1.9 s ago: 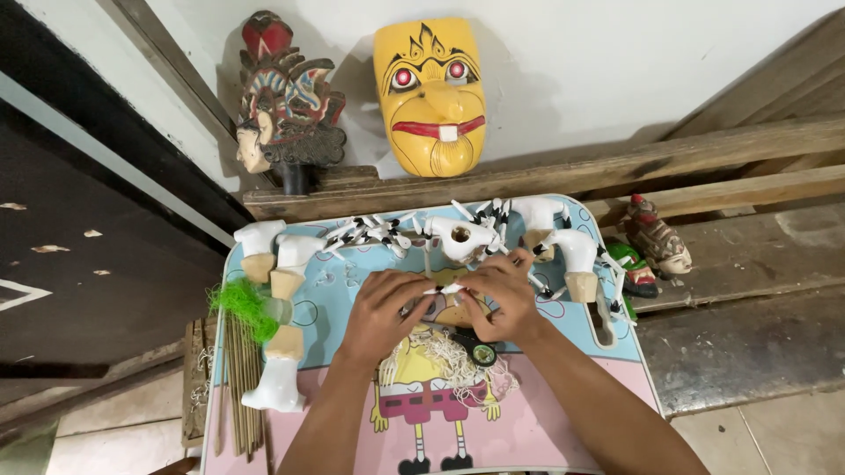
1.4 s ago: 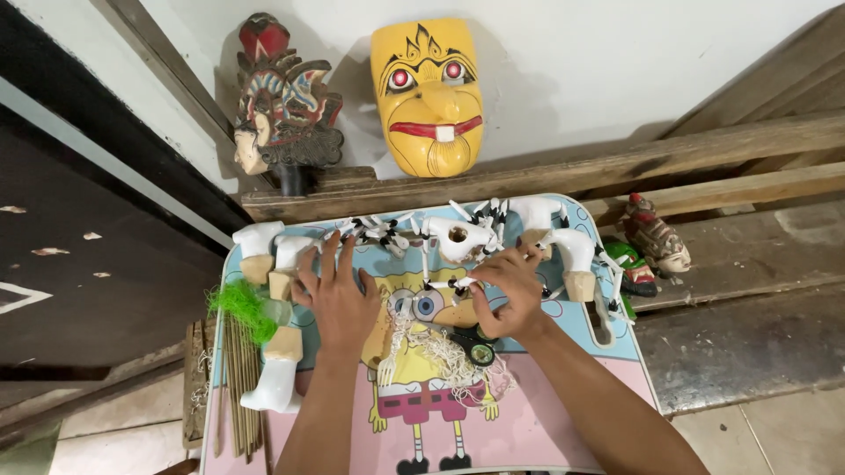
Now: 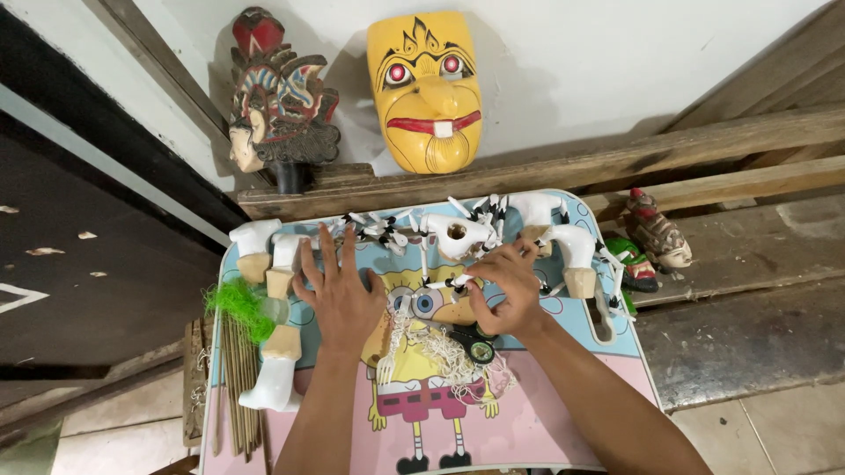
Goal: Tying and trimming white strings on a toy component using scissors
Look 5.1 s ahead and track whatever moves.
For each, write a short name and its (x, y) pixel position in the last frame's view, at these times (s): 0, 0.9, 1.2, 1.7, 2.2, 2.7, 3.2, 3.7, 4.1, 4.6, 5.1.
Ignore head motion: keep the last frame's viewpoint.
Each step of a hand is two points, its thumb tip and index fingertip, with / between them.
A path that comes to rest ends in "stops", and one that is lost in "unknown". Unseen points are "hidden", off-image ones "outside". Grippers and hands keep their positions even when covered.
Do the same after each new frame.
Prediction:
white and black jointed puppet arm: (449, 284) (448, 284) (449, 284) (448, 285) (446, 285) (447, 286) (448, 285) (445, 282) (432, 279) (413, 290) (397, 285)
left hand: (365, 273)/(350, 230) (365, 273)/(345, 240) (366, 272)/(346, 240) (365, 271)/(347, 238) (365, 272)/(348, 239) (363, 274)/(351, 243) (362, 271)/(358, 244) (371, 276)/(380, 253) (401, 283)/(404, 271) (401, 288)/(387, 273) (386, 278)/(375, 269)
right hand: (468, 280)/(460, 274) (470, 283)/(462, 276) (471, 281)/(462, 276) (468, 282)/(460, 275) (468, 281)/(459, 274) (469, 283)/(462, 277) (468, 282)/(460, 275) (467, 283)/(461, 277) (455, 286)/(454, 284) (431, 303)/(433, 307) (448, 300)/(447, 304)

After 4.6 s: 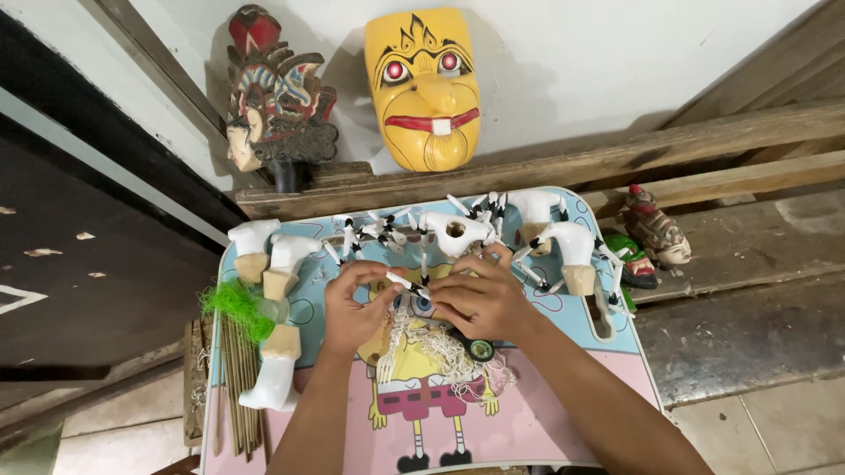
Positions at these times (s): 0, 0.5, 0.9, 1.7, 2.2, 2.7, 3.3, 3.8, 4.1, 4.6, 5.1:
white and black jointed puppet arm: (413, 288) (397, 282) (392, 284) (356, 272) (340, 285) (336, 286) (338, 282) (348, 278) (354, 269) (361, 270) (376, 296)
left hand: (401, 285)/(387, 271) (386, 275)/(374, 266) (391, 276)/(380, 266) (356, 269)/(365, 259) (327, 279)/(336, 263) (321, 277)/(329, 262) (325, 275)/(335, 261) (338, 273)/(349, 261) (347, 268)/(356, 252) (355, 273)/(371, 264) (408, 294)/(411, 289)
right hand: (431, 300)/(434, 304) (448, 297)/(447, 301) (474, 293)/(468, 298) (502, 297)/(506, 304) (518, 282)/(529, 291) (530, 261)/(527, 269) (517, 244)/(514, 243) (502, 257)/(514, 250) (500, 254)/(507, 253) (495, 268)/(494, 270) (439, 300)/(436, 298)

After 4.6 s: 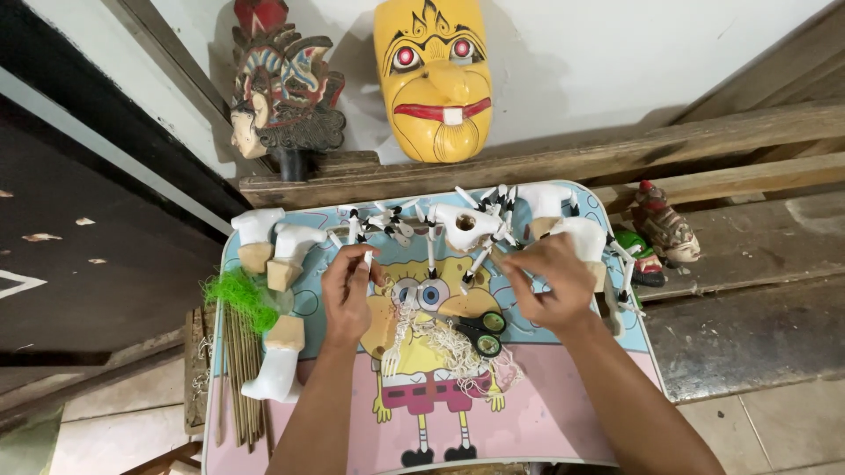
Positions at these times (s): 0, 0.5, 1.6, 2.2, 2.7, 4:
white and black jointed puppet arm: (368, 261) (384, 288) (383, 285) (373, 274) stops
left hand: (363, 265)/(379, 256) (416, 287)/(419, 282) (419, 286)/(420, 292) (407, 264)/(412, 267) (408, 263)/(409, 265) (399, 259)/(404, 261)
right hand: (505, 263)/(505, 264) (449, 294)/(445, 292) (437, 306)/(427, 305) (439, 306)/(437, 308) (446, 298)/(443, 295) (453, 297)/(454, 291)

